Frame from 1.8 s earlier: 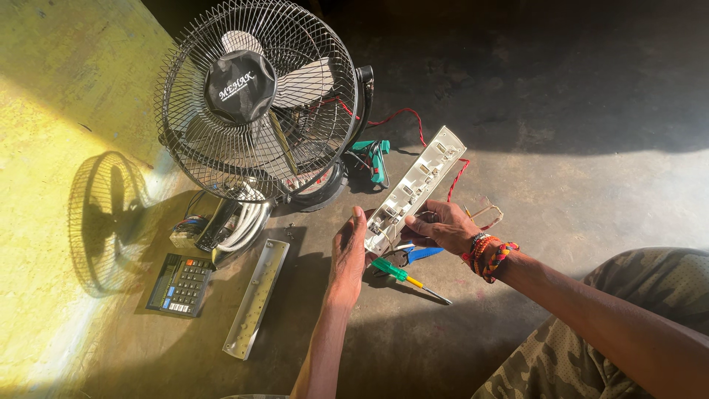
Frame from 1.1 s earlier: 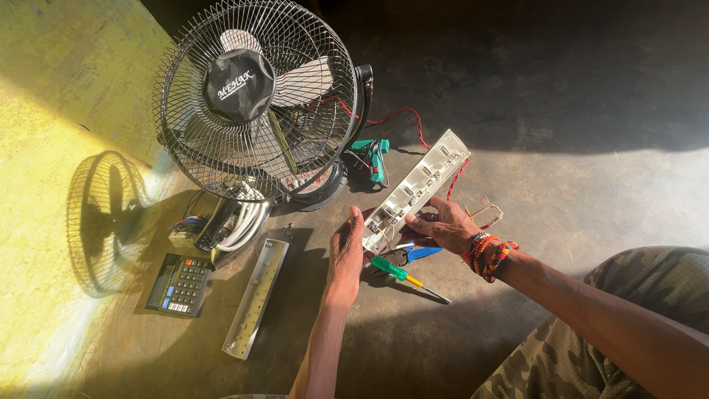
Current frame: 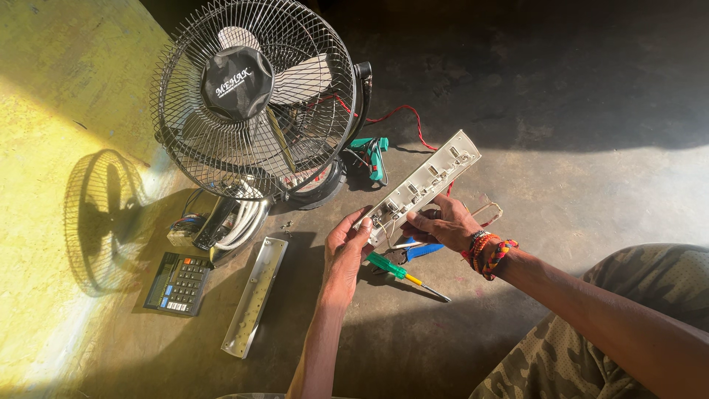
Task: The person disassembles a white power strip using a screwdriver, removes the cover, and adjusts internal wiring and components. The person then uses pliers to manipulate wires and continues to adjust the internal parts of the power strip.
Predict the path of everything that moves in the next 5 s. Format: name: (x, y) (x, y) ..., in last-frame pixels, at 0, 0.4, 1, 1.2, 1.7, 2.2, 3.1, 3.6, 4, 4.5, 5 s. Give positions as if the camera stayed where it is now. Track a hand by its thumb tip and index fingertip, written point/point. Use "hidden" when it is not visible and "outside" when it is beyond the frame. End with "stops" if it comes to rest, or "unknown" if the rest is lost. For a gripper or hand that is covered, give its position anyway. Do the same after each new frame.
left hand: (367, 220)/(371, 211) (367, 220)/(369, 211) (383, 221)/(376, 210) (384, 223)/(377, 208) (381, 221)/(376, 211) (395, 225)/(375, 206) (392, 212)/(378, 198) (386, 213)/(382, 208) (375, 217)/(375, 204) (369, 217)/(374, 203) (367, 218)/(376, 204)

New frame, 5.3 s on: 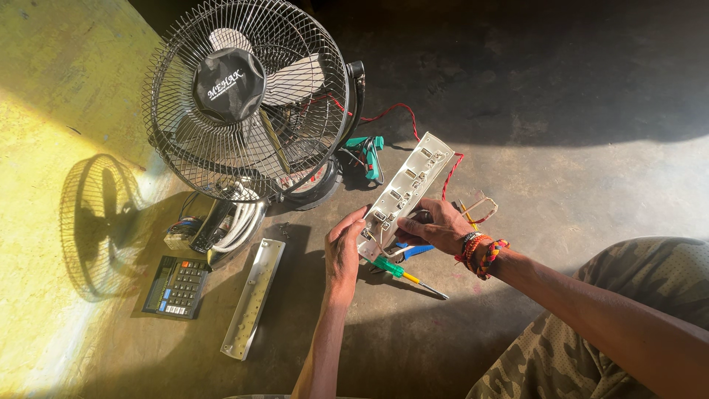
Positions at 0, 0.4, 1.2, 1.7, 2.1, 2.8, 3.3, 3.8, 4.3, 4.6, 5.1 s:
opened white power strip: (404, 196) (403, 197) (403, 196) (403, 197) (400, 196) (383, 217) stops
left hand: (360, 221)/(368, 207) (361, 221)/(369, 207) (360, 221)/(366, 206) (359, 223)/(366, 207) (357, 224)/(364, 212) (339, 231)/(347, 220) stops

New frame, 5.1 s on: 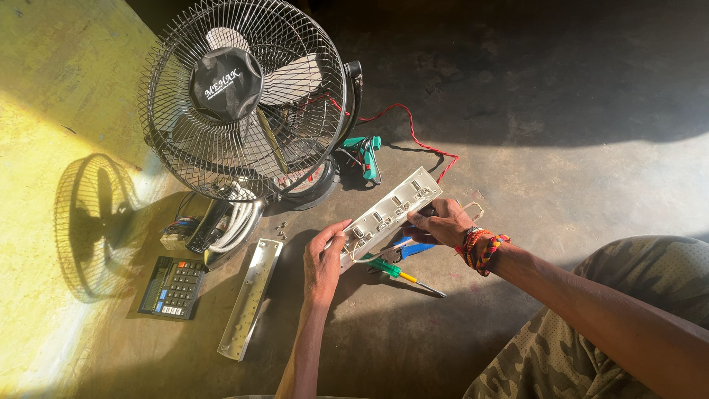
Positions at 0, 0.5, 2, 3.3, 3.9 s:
opened white power strip: (384, 217) (385, 217) (386, 215) (376, 224) (374, 228)
left hand: (341, 233)/(348, 221) (341, 233)/(348, 221) (344, 230)/(348, 219) (408, 213)/(401, 207) (403, 215)/(395, 194)

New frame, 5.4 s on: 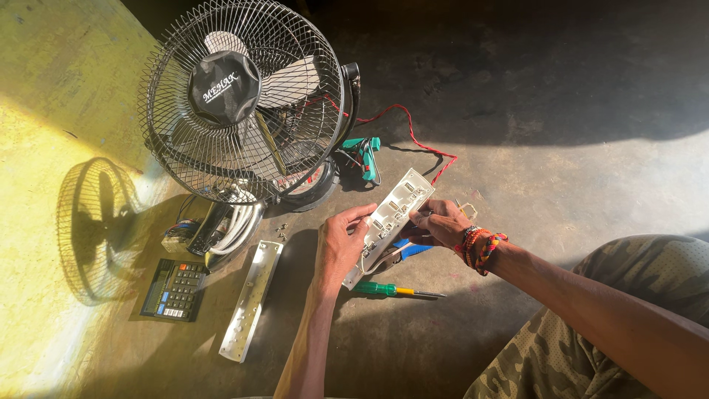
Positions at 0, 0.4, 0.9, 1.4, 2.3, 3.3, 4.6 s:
opened white power strip: (383, 227) (387, 222) (388, 221) (390, 218) (392, 216) (395, 213) (396, 204)
left hand: (369, 219)/(373, 204) (363, 227)/(367, 209) (361, 234)/(364, 215) (356, 236)/(361, 217) (354, 229)/(359, 218) (356, 225)/(359, 212) (354, 230)/(358, 232)
right hand: (411, 212)/(408, 217) (415, 206)/(413, 213) (417, 206)/(414, 212) (420, 202)/(417, 207) (421, 200)/(417, 206) (425, 202)/(419, 206) (429, 196)/(424, 201)

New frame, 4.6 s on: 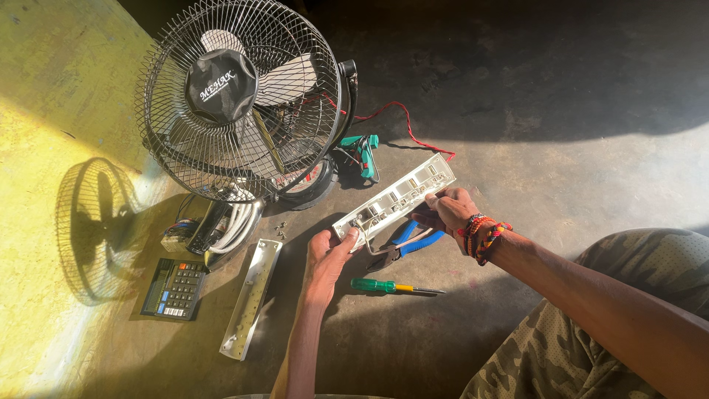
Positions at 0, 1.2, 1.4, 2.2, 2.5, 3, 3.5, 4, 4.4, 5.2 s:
opened white power strip: (394, 203) (407, 200) stops
left hand: (353, 229)/(357, 231) (375, 217)/(369, 216) (375, 218)/(369, 218) (374, 219)/(369, 220) (372, 219)/(368, 221) (376, 218)/(372, 218) (374, 219)/(368, 223) (381, 219)/(368, 228) (381, 219)/(368, 225) (375, 223)/(368, 225)
right hand: (428, 195)/(423, 199) (389, 211)/(392, 211) (392, 208)/(393, 210) (386, 220)/(390, 214) (387, 214)/(388, 211) (386, 222)/(390, 215) (388, 214)/(388, 209) (391, 214)/(384, 204) (404, 214)/(384, 202) (390, 218)/(390, 206)

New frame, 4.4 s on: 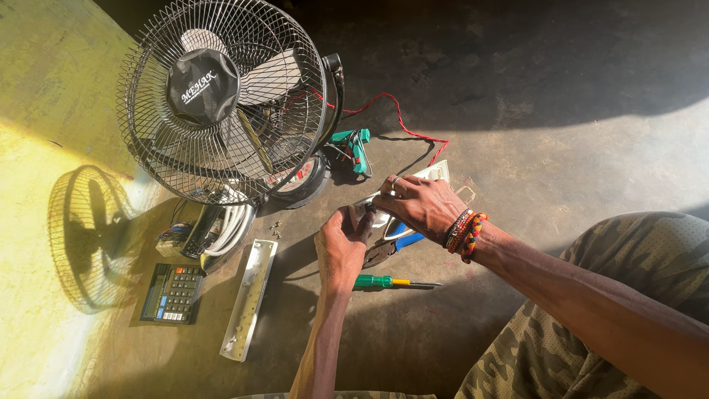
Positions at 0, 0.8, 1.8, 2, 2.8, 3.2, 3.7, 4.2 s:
right hand: (396, 209)/(375, 197) (382, 214)/(381, 202) (378, 229)/(377, 220) (377, 231)/(381, 220) (379, 215)/(380, 207) (384, 214)/(383, 206) (378, 213)/(384, 199) (379, 207)/(381, 194)

